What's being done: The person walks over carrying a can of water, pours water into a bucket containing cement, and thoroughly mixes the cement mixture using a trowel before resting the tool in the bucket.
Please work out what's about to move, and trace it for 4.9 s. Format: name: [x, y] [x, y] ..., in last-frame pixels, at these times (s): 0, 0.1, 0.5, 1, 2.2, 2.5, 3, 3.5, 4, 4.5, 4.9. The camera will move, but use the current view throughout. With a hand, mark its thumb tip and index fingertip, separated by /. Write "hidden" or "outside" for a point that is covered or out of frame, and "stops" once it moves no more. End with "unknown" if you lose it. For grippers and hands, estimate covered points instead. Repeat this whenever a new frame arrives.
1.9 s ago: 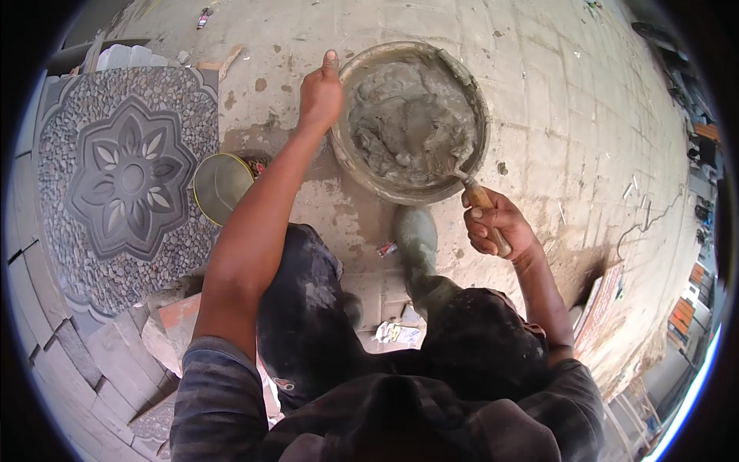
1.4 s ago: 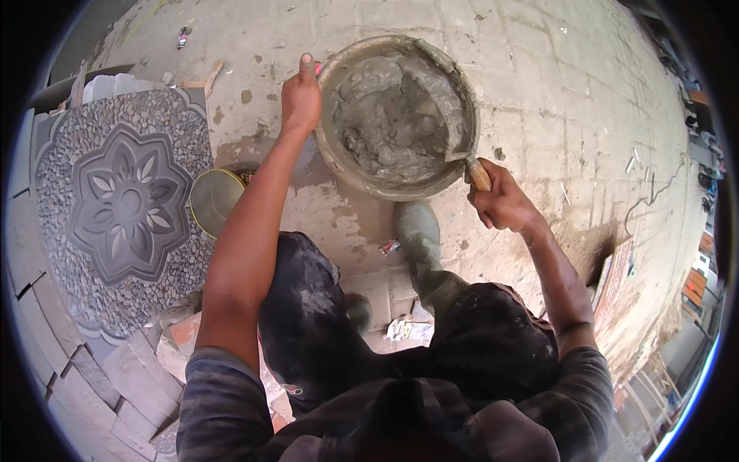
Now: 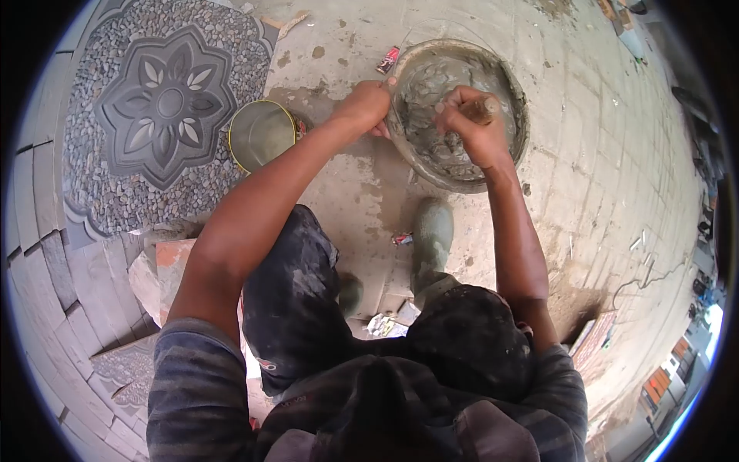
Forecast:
wooden-handled trowel: [460, 118] [465, 112] [447, 53] [488, 74] [469, 96] [432, 118] [456, 115] [510, 133] [506, 64] [494, 55] [463, 80]
left hand: [392, 78]/[393, 104] [391, 78]/[394, 105] [392, 80]/[392, 105] [391, 80]/[392, 107] [395, 49]/[387, 68] stops
right hand: [433, 107]/[444, 119] [451, 91]/[464, 106] [439, 24]/[448, 39] [490, 61]/[495, 70] [454, 79]/[461, 88] [415, 119]/[422, 119] [434, 104]/[448, 110] [505, 115]/[522, 122] [536, 6]/[539, 27] [502, 3]/[507, 15] [451, 50]/[456, 61]

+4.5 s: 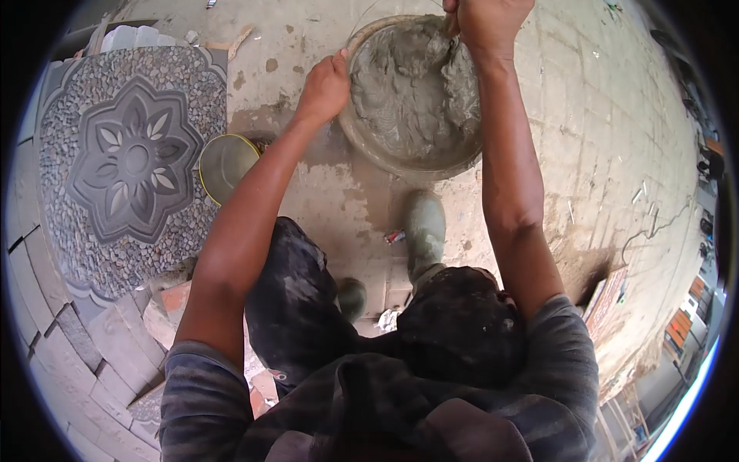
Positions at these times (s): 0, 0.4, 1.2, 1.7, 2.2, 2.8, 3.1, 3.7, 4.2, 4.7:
wooden-handled trowel: [448, 39] [419, 74] [474, 92] [467, 88] [457, 77] [446, 46] [445, 101] [477, 81] [477, 74] [462, 73]
round cement bucket with wire handle: [415, 97] [417, 97] [419, 101] [417, 102] [417, 101] [418, 102] [418, 102] [419, 105] stops
left hand: [344, 51]/[341, 67] [342, 51]/[341, 67] [347, 51]/[343, 68] [348, 50]/[345, 66] [349, 50]/[346, 68] [349, 51]/[345, 67] [350, 51]/[346, 67] [354, 49]/[350, 65] [362, 46]/[356, 59] [362, 45]/[356, 56]
right hand: outside [400, 42]/[408, 52] [485, 55]/[491, 76] [490, 48]/[498, 70] [482, 41]/[489, 65] [458, 13]/[465, 32] [455, 80]/[468, 96] [515, 42]/[521, 63] [509, 23]/[512, 48] [460, 42]/[474, 61]

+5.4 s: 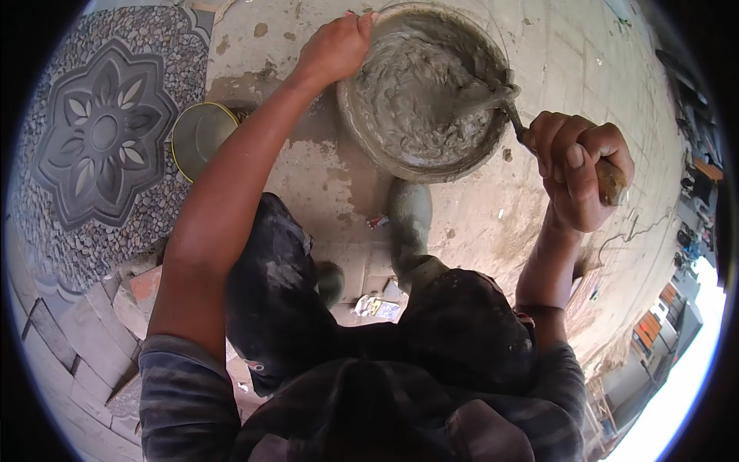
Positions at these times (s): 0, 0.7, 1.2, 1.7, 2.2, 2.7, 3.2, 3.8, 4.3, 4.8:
wooden-handled trowel: [513, 115] [497, 66] [470, 91] [432, 88] [430, 75] [523, 16] [467, 40] [456, 55] [416, 33] [380, 26]
round cement bucket with wire handle: [424, 92] [423, 93] [419, 98] [420, 82] [422, 90] [407, 64] [406, 66] [401, 63] [404, 66] [411, 74]
left hand: [371, 15]/[361, 31] [376, 14]/[360, 29] [381, 14]/[364, 30] outside [342, 121]/[353, 133] [313, 27]/[327, 44] [319, 96]/[337, 101] [306, 20]/[317, 41] [314, 56]/[319, 73] [326, 62]/[335, 85]
right hand: [567, 138]/[576, 156] [512, 49]/[517, 66] [491, 83]/[500, 97] [448, 74]/[459, 85] [414, 57]/[430, 66] [552, 15]/[564, 36] [489, 19]/[510, 42] [474, 28]/[493, 42] [408, 38]/[430, 45] [370, 21]/[389, 22]

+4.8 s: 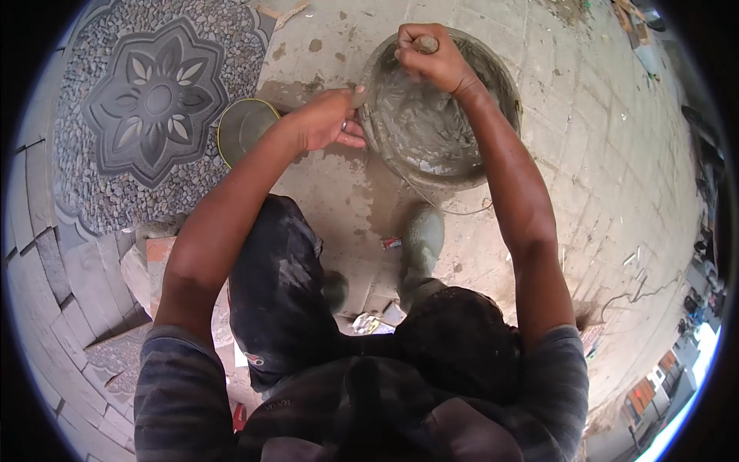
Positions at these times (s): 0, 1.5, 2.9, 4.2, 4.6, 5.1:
wooden-handled trowel: [418, 62] [462, 96] [458, 96] [467, 93] [484, 118] [489, 113]
round cement bucket with wire handle: [440, 109] [446, 113] [432, 93] [429, 91] [435, 93] [436, 94]
left hand: [369, 86]/[373, 107] [368, 104]/[374, 119] [355, 56]/[351, 91] [354, 52]/[343, 81] stops
right hand: [410, 57]/[426, 60] [458, 73]/[469, 79] [462, 88]/[479, 95] [475, 84]/[485, 91] [553, 125]/[557, 133] [504, 137]/[507, 135]

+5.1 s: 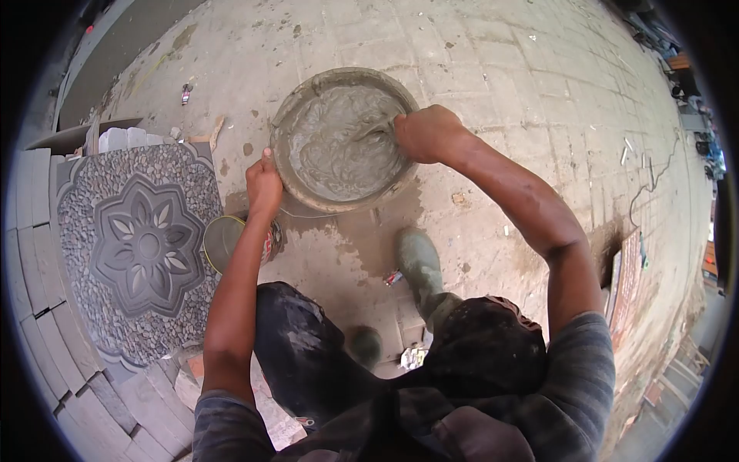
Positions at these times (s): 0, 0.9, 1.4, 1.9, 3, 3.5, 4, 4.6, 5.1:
wooden-handled trowel: [390, 127] [441, 163] [467, 143] [474, 172] [399, 122] [431, 115] [425, 137] [442, 118] [501, 174]
left hand: [267, 146]/[278, 170] [266, 148]/[279, 171] [265, 147]/[278, 170] [266, 146]/[278, 171] [268, 146]/[280, 160] [268, 146]/[279, 169] [267, 147]/[283, 162] [265, 148]/[279, 164] [252, 150]/[267, 169]
right hand: [413, 138]/[417, 134] [465, 187]/[466, 177] [476, 197]/[478, 190] [502, 191]/[502, 181] [456, 126]/[459, 116] [475, 143]/[468, 134] [456, 174]/[456, 166] [442, 162]/[451, 144] [510, 203]/[510, 190]

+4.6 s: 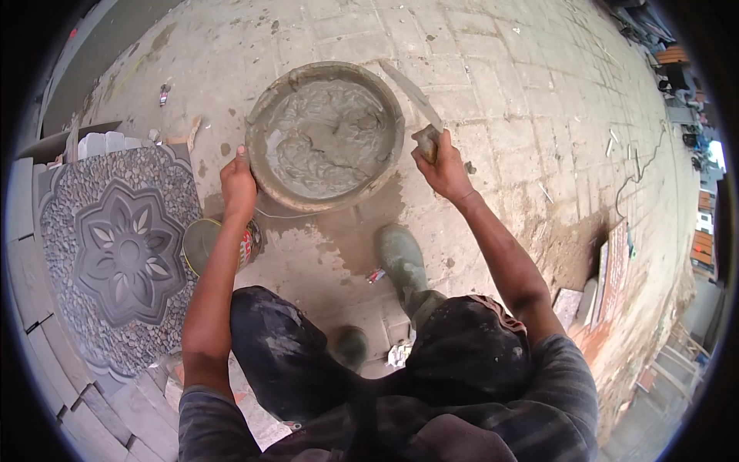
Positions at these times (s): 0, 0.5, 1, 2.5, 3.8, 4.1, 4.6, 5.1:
wooden-handled trowel: [421, 111] [484, 167] [222, 222] [220, 240] [189, 173] [225, 121] [328, 145] [374, 149]
left hand: [240, 148]/[255, 164] [226, 151]/[243, 169] [192, 268]/[202, 278] [209, 263]/[208, 267] [174, 284]/[174, 277] [207, 280]/[204, 262] [248, 230]/[229, 211] [249, 199]/[225, 183]
right hand: [422, 156]/[431, 138] [493, 197]/[493, 183] [252, 225]/[240, 207] [223, 232]/[224, 215] [240, 162]/[214, 120] [306, 128]/[278, 92] [388, 130]/[382, 119] [424, 172]/[429, 157]

